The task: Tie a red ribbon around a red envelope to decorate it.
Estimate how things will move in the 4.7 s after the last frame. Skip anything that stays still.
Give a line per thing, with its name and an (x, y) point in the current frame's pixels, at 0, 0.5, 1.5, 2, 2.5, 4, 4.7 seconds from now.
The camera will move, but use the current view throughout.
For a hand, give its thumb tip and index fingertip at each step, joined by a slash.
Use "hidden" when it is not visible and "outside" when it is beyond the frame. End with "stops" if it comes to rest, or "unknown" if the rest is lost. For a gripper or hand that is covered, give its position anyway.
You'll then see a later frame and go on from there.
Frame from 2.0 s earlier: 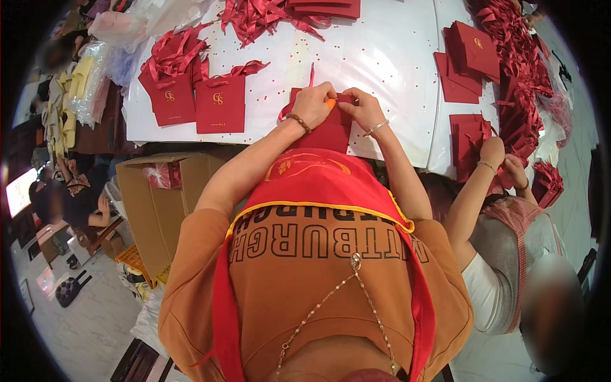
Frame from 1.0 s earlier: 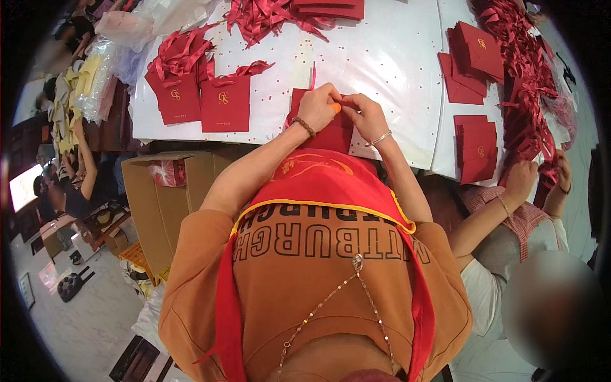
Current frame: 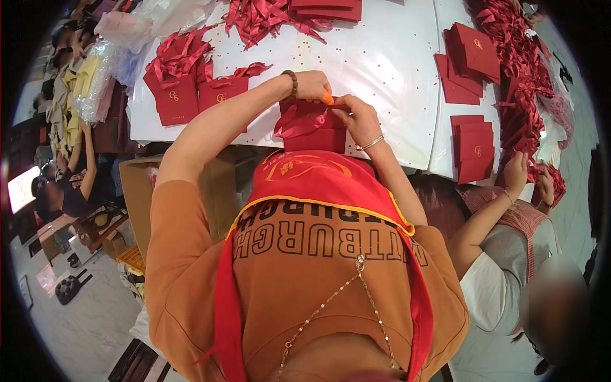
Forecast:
left hand: (329, 103)/(323, 107) (324, 105)/(324, 108) (324, 102)/(320, 107) (325, 103)/(324, 105) (328, 112)/(326, 100) (327, 101)/(326, 103) (330, 81)/(329, 86)
right hand: (336, 111)/(337, 103) (321, 116)/(333, 105) (316, 113)/(332, 103) (324, 110)/(334, 103) (337, 115)/(336, 102) (335, 111)/(333, 104) (335, 110)/(337, 104)

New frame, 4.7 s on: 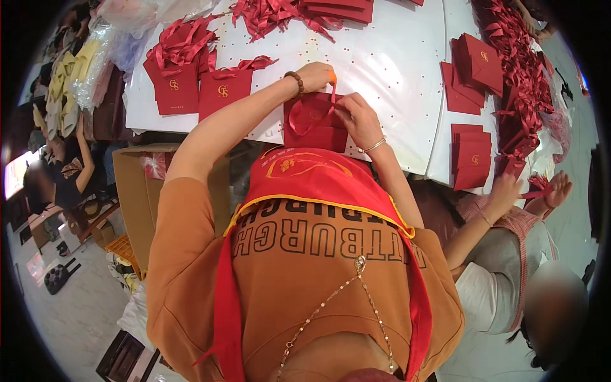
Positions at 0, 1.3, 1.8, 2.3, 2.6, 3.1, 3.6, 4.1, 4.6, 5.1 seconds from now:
red paper gift bag with gold logo: (316, 124) (325, 113) (325, 114) (324, 118) stops
red satin ribbon: (304, 129) (326, 61) stops
red satin ribbon: hidden hidden (277, 5) (263, 107) (280, 126) (280, 134) (281, 134) stops
left hand: (335, 80)/(333, 85) (319, 38)/(321, 33) outside (294, 62)/(296, 60) (310, 94)/(310, 92) stops
right hand: (339, 109)/(341, 104) (355, 97)/(357, 97) (328, 93)/(329, 88) (322, 97)/(323, 86) (322, 104)/(327, 93) stops

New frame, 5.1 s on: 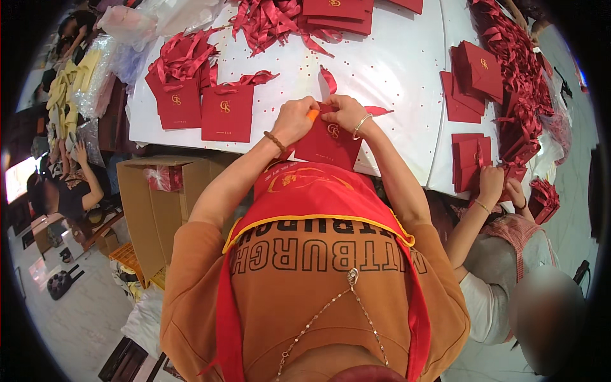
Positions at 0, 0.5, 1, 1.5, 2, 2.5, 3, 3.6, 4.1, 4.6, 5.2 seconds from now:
red satin ribbon: (287, 152) (287, 149) (287, 149) (291, 151) (302, 135) (299, 133) (304, 117) (286, 110) (297, 112) (288, 119) (288, 122)
left hand: (315, 110)/(315, 108) (313, 111)/(314, 108) (317, 109)/(317, 106) (319, 114)/(319, 104) (316, 113)/(310, 106) (317, 98)/(314, 100) (299, 129)/(293, 101) (230, 124)/(239, 108) (307, 109)/(311, 106) (333, 116)/(337, 108) (330, 116)/(332, 111)
right hand: (323, 117)/(324, 107) (323, 116)/(321, 108) (326, 114)/(321, 106) (325, 115)/(320, 109) (325, 118)/(327, 112) (318, 122)/(317, 117) (327, 110)/(325, 99) (328, 110)/(327, 100) (333, 116)/(334, 107) (345, 120)/(349, 113) (345, 120)/(348, 114)

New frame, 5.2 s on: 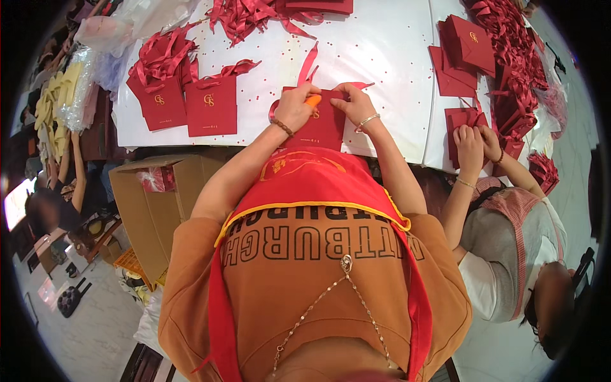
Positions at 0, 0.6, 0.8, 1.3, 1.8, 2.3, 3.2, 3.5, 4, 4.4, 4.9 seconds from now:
red satin ribbon: (274, 109) (273, 109) (273, 109) (274, 109) (274, 110) (275, 111) (281, 126) (283, 123) (286, 125) (287, 125) (289, 117)
left hand: (316, 98)/(318, 93) (316, 100)/(319, 95) (317, 100)/(317, 98) (319, 99)/(319, 96) (316, 99)/(315, 94) (317, 100)/(316, 96) (325, 89)/(317, 93) (322, 99)/(317, 104) (320, 97)/(318, 102) (324, 87)/(318, 92) (309, 74)/(309, 64)
right hand: (332, 101)/(335, 95) (331, 100)/(334, 95) (331, 100)/(334, 95) (333, 99)/(332, 95) (332, 98)/(330, 92) (331, 101)/(329, 95) (329, 104)/(330, 95) (329, 104)/(334, 96) (318, 109)/(331, 97) stops

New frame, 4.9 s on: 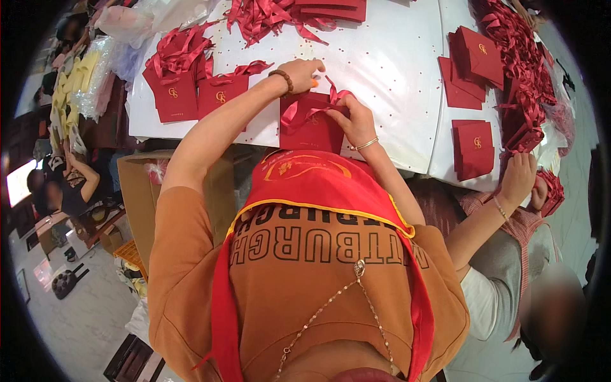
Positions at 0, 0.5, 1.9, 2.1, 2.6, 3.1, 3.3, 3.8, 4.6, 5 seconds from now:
red paper gift bag with gold logo: (312, 124) (310, 123) (307, 126) (309, 126) (308, 121) (299, 124) (298, 125) (293, 127) (292, 107) (229, 106)
red satin ribbon: (319, 65) (319, 65) (319, 65) (319, 65) (319, 65) (285, 81) (279, 86) (284, 93) (292, 66) hidden
red satin ribbon: (298, 119) (296, 117) (310, 99) (313, 100) (296, 102) (301, 113) (297, 115) (290, 114) (297, 82) (225, 83)
left hand: (320, 79)/(321, 70) (331, 87)/(326, 91) (315, 94)/(314, 84) (315, 101)/(314, 95) (319, 112)/(316, 107) (311, 75)/(309, 77) (290, 45)/(287, 53) (302, 76)/(297, 82) (271, 95)/(258, 80) (218, 111)/(203, 101)
right hand: (330, 112)/(340, 107) (334, 108)/(341, 97) (322, 109)/(334, 86) (322, 110)/(332, 88) (322, 110)/(331, 91) (314, 114)/(318, 93) (314, 116)/(318, 95) (306, 117)/(309, 96) (308, 100)/(323, 83) (246, 98)/(265, 83)

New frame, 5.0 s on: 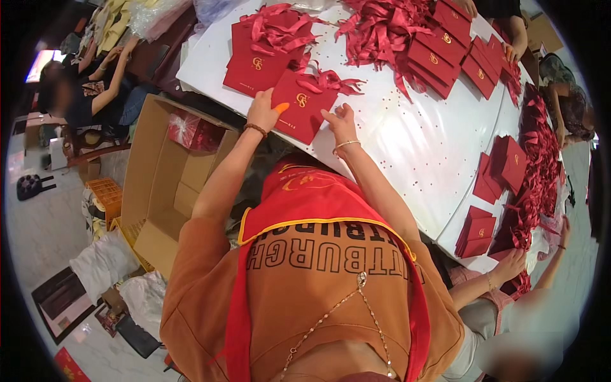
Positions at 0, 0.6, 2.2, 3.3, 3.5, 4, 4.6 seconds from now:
red paper gift bag with gold logo: (300, 107) (320, 109) (249, 76) (288, 62) (311, 72) (312, 88) (300, 93)
red satin ribbon: (310, 84) (338, 91) hidden (295, 47) hidden hidden hidden
small stack of red gift bags with ribbons: (309, 105) (316, 111) (248, 77) (284, 61) (316, 59) (324, 69) (305, 71)
large stack of red gift bags with ribbons: (261, 57) (261, 57) (268, 51) (285, 53) (331, 55) (330, 60) (306, 53)
left hand: (286, 105)/(275, 88) (299, 96)/(292, 83) (240, 69)/(238, 59) (281, 49)/(277, 33) (311, 67)/(314, 36) (319, 85)/(340, 38) (301, 32)/(313, 25)
right hand: (323, 110)/(341, 104) (346, 103)/(345, 98) (252, 75)/(279, 55) (324, 64)/(312, 65) (320, 110)/(313, 108) (321, 94)/(364, 46) (324, 91)/(341, 55)

